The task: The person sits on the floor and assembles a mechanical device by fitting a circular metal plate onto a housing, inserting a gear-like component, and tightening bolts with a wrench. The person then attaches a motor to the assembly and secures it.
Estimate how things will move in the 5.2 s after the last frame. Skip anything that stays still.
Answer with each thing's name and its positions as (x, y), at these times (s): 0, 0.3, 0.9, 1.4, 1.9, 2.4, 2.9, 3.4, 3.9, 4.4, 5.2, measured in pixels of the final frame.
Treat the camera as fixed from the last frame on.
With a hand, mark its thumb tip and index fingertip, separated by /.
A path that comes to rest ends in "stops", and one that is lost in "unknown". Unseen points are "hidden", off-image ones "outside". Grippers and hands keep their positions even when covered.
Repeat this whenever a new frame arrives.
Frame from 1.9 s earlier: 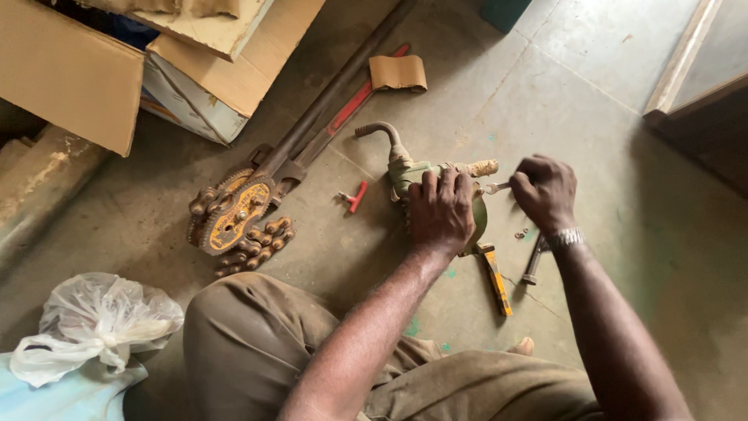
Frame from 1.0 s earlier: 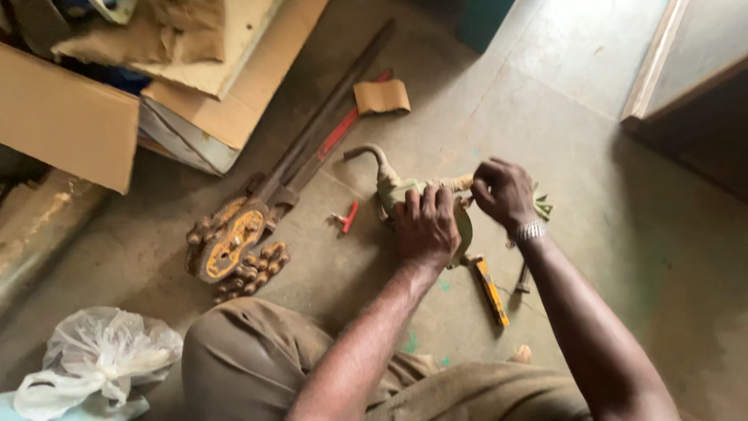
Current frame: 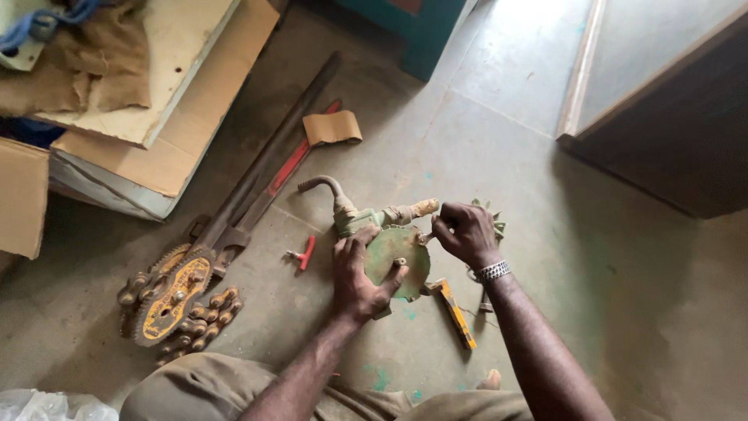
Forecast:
green motor pump with curved pipe: (388, 249) (388, 249) (385, 251) (389, 248) (386, 247) (385, 245) (392, 246) (376, 258) (349, 267) (344, 271) (388, 249)
small silver wrench: (431, 235) (429, 228) (430, 223) (432, 219) (435, 237) (475, 276) (479, 292) stops
left hand: (404, 269)/(375, 228) (402, 266)/(376, 230) (403, 265)/(374, 230) (405, 264)/(374, 227) (403, 261)/(372, 227) (392, 250)/(372, 225) (341, 191)/(344, 192) (320, 184)/(321, 191) (292, 226)/(294, 222) (270, 229)/(299, 234) (369, 144)/(361, 150)
right hand: (436, 217)/(448, 226) (432, 205)/(443, 210) (404, 203)/(414, 204) (442, 213)/(443, 203) (438, 241)/(452, 255) (475, 273)/(485, 276) (395, 298)/(432, 252) (393, 313)/(431, 254) (392, 310)/(416, 255) (382, 321)/(411, 252) (425, 274)/(432, 255)

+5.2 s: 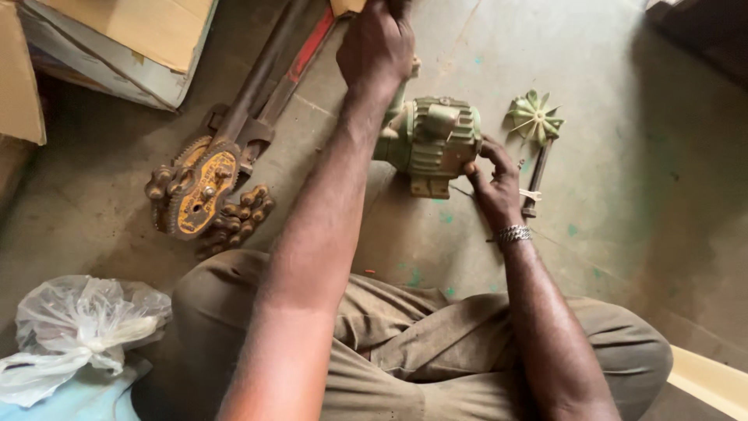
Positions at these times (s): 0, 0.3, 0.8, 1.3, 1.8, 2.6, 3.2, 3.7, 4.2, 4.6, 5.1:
green motor pump with curved pipe: (423, 136) (427, 131) (434, 124) (437, 123) (423, 121) (417, 129) (421, 125) (416, 116) (404, 121) (411, 120) (416, 119)
yellow metal chisel-like tool: (496, 212) (496, 212) (496, 212) (496, 212) (496, 212) (496, 212) (501, 219) (498, 185) (605, 158) (639, 163) (513, 144)
left hand: outside/(392, 7) outside/(390, 12) outside/(403, 1) outside (409, 5)/outside (351, 94)/(385, 93) (368, 93)/(377, 81) (388, 144)/(367, 90) (378, 143)/(368, 115) (391, 145)/(378, 110) (392, 140)/(376, 107)
right hand: (463, 164)/(471, 145) (471, 153)/(475, 133) (476, 147)/(470, 139) (476, 148)/(469, 143) (451, 159)/(480, 121) (449, 160)/(475, 133) (491, 186)/(511, 174) (494, 178)/(504, 173) (597, 145)/(642, 162) (635, 153)/(667, 180) (506, 141)/(542, 141)

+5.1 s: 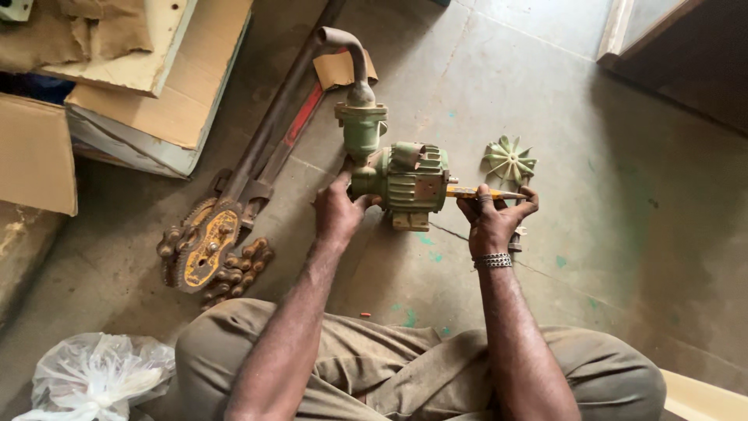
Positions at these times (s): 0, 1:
yellow metal chisel-like tool: (486, 194) (482, 220)
right hand: (483, 190)/(516, 188) (469, 219)/(505, 187)

